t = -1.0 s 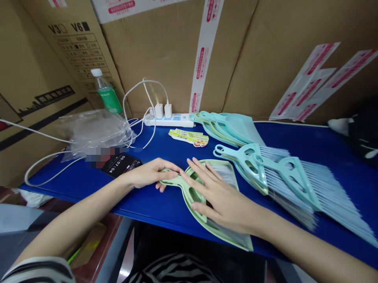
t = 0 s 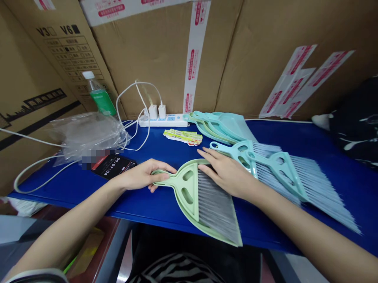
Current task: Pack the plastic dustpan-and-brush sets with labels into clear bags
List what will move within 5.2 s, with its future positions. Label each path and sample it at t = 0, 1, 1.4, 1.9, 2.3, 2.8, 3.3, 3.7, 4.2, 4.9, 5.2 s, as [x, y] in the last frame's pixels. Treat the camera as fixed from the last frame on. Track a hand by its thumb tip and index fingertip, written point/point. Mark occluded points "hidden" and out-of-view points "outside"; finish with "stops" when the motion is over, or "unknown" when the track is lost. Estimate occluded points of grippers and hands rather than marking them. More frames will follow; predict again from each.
green dustpan and brush set: [201, 197] [200, 182] [196, 180] [190, 182] [190, 182] [191, 181] [190, 181] [191, 182] [193, 182] [194, 189] [194, 189]
colorful paper label: hidden hidden hidden [185, 137] [184, 137] [200, 156] [206, 181] [206, 183] [210, 184] [211, 191] [211, 190]
left hand: [175, 178]/[178, 176] [176, 165]/[178, 168] [169, 165]/[173, 168] [160, 167]/[169, 171] [159, 166]/[168, 169] [161, 166]/[168, 169] [161, 165]/[168, 167] [161, 166]/[167, 168] [163, 165]/[168, 170] [165, 169]/[168, 176] [165, 169]/[168, 175]
right hand: [197, 164]/[195, 151] [196, 186]/[191, 155] [200, 181]/[194, 160] [201, 140]/[198, 145] [198, 138]/[197, 143] [209, 169]/[213, 182] [203, 200]/[195, 160] [201, 200]/[197, 160] [206, 171]/[201, 154] [228, 158]/[211, 155] [237, 160]/[219, 157]

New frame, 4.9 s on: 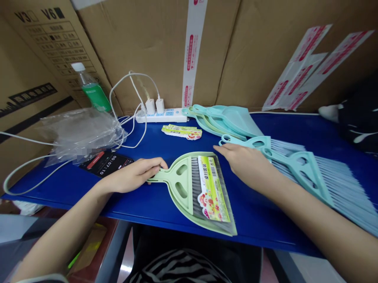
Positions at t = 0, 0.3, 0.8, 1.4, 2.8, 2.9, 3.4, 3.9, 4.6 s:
green dustpan and brush set: [193, 188] [194, 188] [195, 188] [192, 174] [200, 173] [200, 173] [210, 167] [217, 169] [216, 169]
colorful paper label: [211, 189] [212, 189] [214, 191] [211, 175] [221, 176] [221, 176] [235, 171] [242, 172] [242, 172]
clear plastic bag: hidden hidden hidden hidden [85, 131] [92, 136] [126, 168] [151, 170] [155, 159]
left hand: [162, 168]/[166, 174] [163, 168]/[166, 174] [168, 170]/[172, 175] [165, 161]/[167, 168] [102, 141]/[102, 145] [107, 149]/[111, 153] [136, 190]/[143, 193] [150, 199]/[158, 209] [154, 166]/[161, 170]
right hand: [229, 155]/[211, 151] [239, 156]/[220, 153] [229, 150]/[212, 147] [212, 148]/[205, 135] [216, 168]/[209, 160] [216, 169]/[209, 159] [231, 159]/[216, 145] [238, 160]/[222, 150] [241, 160]/[225, 151]

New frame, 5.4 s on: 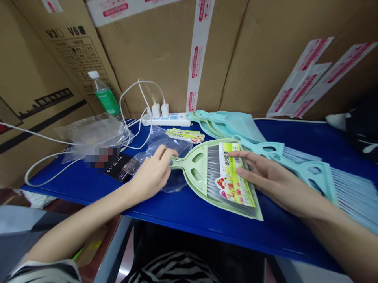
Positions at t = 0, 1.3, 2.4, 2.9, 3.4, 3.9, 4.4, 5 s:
green dustpan and brush set: [210, 172] [202, 172] [198, 173] [192, 173] [187, 172] [177, 170] [177, 170] [186, 170]
colorful paper label: [234, 175] [224, 175] [215, 174] [208, 174] [203, 174] [193, 172] [192, 172] [197, 179]
clear plastic bag: [165, 159] [176, 166] [188, 176] [187, 177] [189, 178] [189, 178] [188, 179] [197, 185]
left hand: [165, 162]/[176, 159] [156, 156]/[161, 157] [160, 159]/[158, 165] [155, 157]/[153, 165] [152, 157]/[150, 165] [144, 153]/[143, 158] [148, 153]/[151, 153] [164, 185]/[173, 198]
right hand: [234, 164]/[221, 151] [227, 165]/[217, 158] [212, 177]/[206, 155] [214, 175]/[206, 156] [212, 178]/[202, 157] [214, 177]/[207, 160] [219, 165]/[210, 158] [233, 167]/[227, 174]

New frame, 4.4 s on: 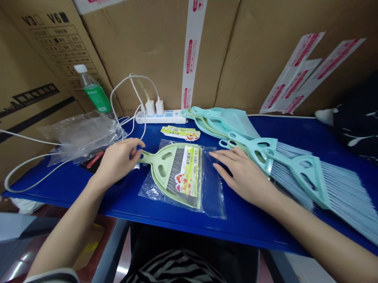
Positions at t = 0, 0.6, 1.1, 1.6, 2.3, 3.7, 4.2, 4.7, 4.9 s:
green dustpan and brush set: [173, 169] [182, 169] [184, 162] [188, 161] [190, 161] [190, 159] stops
colorful paper label: [188, 171] [193, 177] [189, 176] [192, 175] [194, 175] [195, 173] [192, 173] stops
clear plastic bag: [184, 178] [193, 184] [187, 169] [189, 168] [191, 166] [191, 164] stops
left hand: [142, 152]/[145, 152] [159, 185]/[169, 199] [154, 161]/[161, 171] [154, 163]/[168, 164] [168, 176]/[165, 180] [168, 171]/[185, 173] [173, 172]/[188, 172] [157, 165]/[172, 171] [155, 163]/[163, 171]
right hand: [215, 162]/[205, 155] [229, 164]/[223, 171] [225, 176]/[223, 185] [225, 182]/[224, 194] [220, 176]/[231, 192] [222, 169]/[220, 171] [200, 177]/[196, 173] [219, 171]/[223, 181] [218, 168]/[224, 181]

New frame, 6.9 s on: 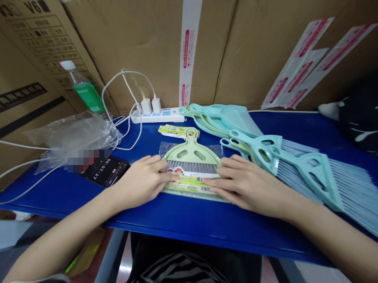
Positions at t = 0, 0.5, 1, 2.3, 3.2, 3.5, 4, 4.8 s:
green dustpan and brush set: [191, 166] [192, 166] [192, 166] [193, 170] [193, 167] [192, 162] [191, 161] [199, 157]
colorful paper label: [193, 182] [195, 182] [195, 182] [198, 187] [201, 183] [202, 174] [207, 169] [216, 160]
clear plastic bag: [193, 171] [194, 173] [194, 173] [196, 176] [197, 175] [195, 171] [195, 170] [203, 164]
left hand: [165, 177]/[177, 179] [152, 171]/[163, 179] [166, 171]/[159, 178] [160, 178]/[157, 180] [163, 180]/[160, 184] [168, 184]/[169, 190] [170, 198]/[182, 200] [170, 190]/[182, 190]
right hand: [211, 185]/[203, 184] [225, 181]/[225, 192] [221, 182]/[232, 187] [223, 187]/[231, 186] [220, 173]/[213, 150] [222, 162]/[218, 136] [215, 165]/[203, 149] [216, 164]/[211, 147]

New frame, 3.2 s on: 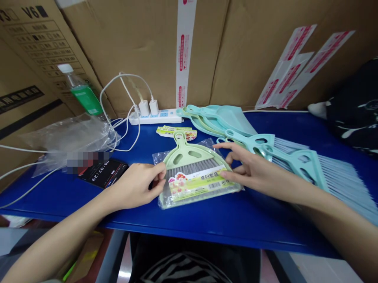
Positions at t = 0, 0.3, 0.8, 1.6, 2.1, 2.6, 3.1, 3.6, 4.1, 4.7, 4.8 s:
green dustpan and brush set: [191, 167] [189, 161] [189, 161] [196, 157] [198, 155] [198, 155] [187, 162] [183, 165] [182, 167] [191, 160] [192, 161]
colorful paper label: [198, 182] [199, 173] [204, 168] [213, 158] [215, 156] [215, 156] [203, 163] [201, 167] [200, 168] [211, 157] [212, 158]
clear plastic bag: [195, 174] [193, 170] [193, 169] [200, 163] [203, 160] [202, 160] [193, 168] [189, 172] [189, 174] [200, 164] [202, 165]
left hand: [161, 180]/[159, 184] [167, 183]/[168, 190] [169, 197]/[180, 199] [169, 190]/[181, 189] [162, 175]/[165, 179] [166, 173]/[176, 168] [188, 200]/[203, 192] [189, 199]/[198, 199] [189, 207]/[200, 204] [181, 190]/[193, 187] [177, 185]/[190, 182]
right hand: [217, 171]/[210, 150] [218, 161]/[214, 136] [211, 163]/[200, 149] [212, 162]/[208, 147] [214, 164]/[208, 141] [211, 169]/[212, 135] [205, 178]/[220, 130] [202, 172]/[192, 154] [202, 178]/[192, 149] [212, 168]/[205, 133] [213, 166]/[206, 133]

